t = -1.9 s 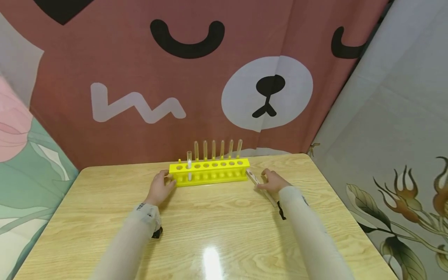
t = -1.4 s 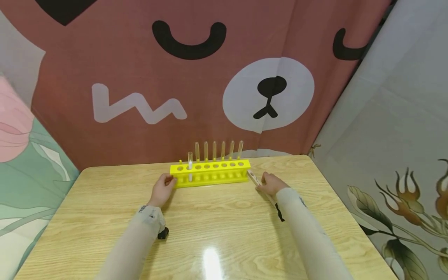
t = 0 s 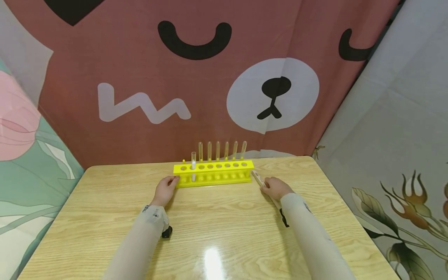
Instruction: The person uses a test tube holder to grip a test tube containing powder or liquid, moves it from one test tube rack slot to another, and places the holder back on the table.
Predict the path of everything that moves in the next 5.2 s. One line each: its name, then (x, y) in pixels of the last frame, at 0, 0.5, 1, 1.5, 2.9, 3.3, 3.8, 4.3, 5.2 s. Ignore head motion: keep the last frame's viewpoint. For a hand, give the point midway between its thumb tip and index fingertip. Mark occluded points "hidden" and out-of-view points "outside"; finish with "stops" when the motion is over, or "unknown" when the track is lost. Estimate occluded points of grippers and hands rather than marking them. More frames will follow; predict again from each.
wooden test tube holder: (262, 184) (263, 182) (266, 179) (268, 175) (257, 168) (249, 169) (243, 168) (237, 168) (228, 164)
right hand: (267, 190) (268, 188) (271, 186) (272, 181) (259, 175) (253, 175) (247, 175) (241, 175) (232, 171)

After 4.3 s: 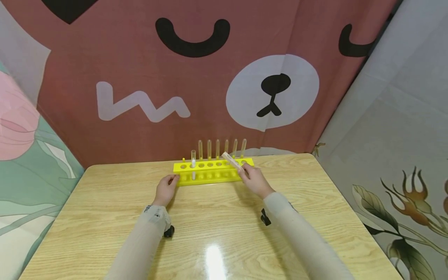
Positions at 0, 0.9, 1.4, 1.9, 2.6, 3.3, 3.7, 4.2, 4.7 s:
wooden test tube holder: (237, 166) (227, 162) (225, 160) (222, 157) (215, 154) (210, 155) (209, 156) stops
right hand: (241, 173) (232, 170) (230, 167) (226, 164) (220, 162) (216, 162) (214, 162) (213, 163) (212, 165)

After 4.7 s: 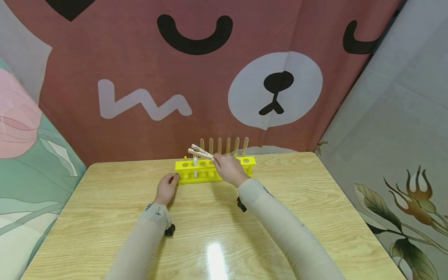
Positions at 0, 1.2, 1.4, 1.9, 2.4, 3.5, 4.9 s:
wooden test tube holder: (208, 156) (207, 160) (207, 159) (207, 159) (207, 159) (207, 155) (207, 146)
glass test tube with white powder: (195, 163) (195, 163) (195, 162) (195, 162) (195, 162) (195, 159) (195, 151)
right hand: (214, 163) (213, 167) (213, 167) (213, 167) (213, 167) (214, 163) (213, 153)

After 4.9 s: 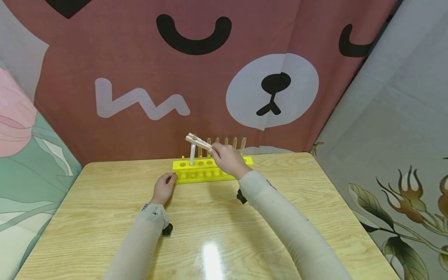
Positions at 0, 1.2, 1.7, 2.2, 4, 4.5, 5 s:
wooden test tube holder: (205, 145) (200, 145) (198, 147) (197, 150) (195, 157) stops
glass test tube with white powder: (193, 151) (187, 149) (184, 152) (185, 155) (184, 162) stops
right hand: (211, 153) (206, 152) (203, 155) (203, 157) (202, 164) stops

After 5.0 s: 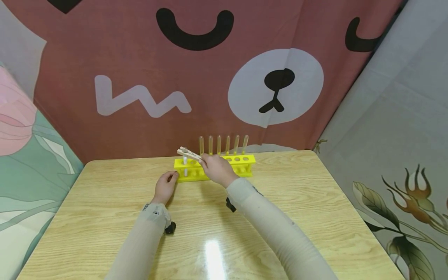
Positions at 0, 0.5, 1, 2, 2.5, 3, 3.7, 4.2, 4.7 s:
wooden test tube holder: (197, 157) (197, 157) (197, 158) (197, 154) (197, 153) (201, 152) (212, 153) (218, 153) (228, 155)
right hand: (203, 165) (202, 165) (203, 165) (203, 162) (202, 161) (206, 160) (217, 161) (221, 159) (231, 162)

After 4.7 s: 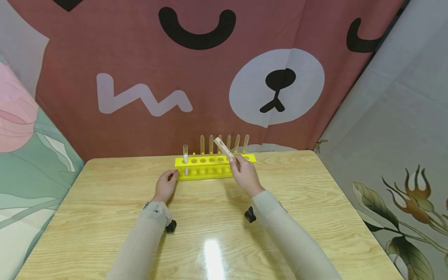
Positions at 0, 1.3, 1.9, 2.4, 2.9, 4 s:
wooden test tube holder: (229, 154) (260, 159) (264, 163) (266, 169) (266, 172) (263, 177)
right hand: (232, 161) (262, 163) (267, 167) (268, 172) (269, 175) (268, 181)

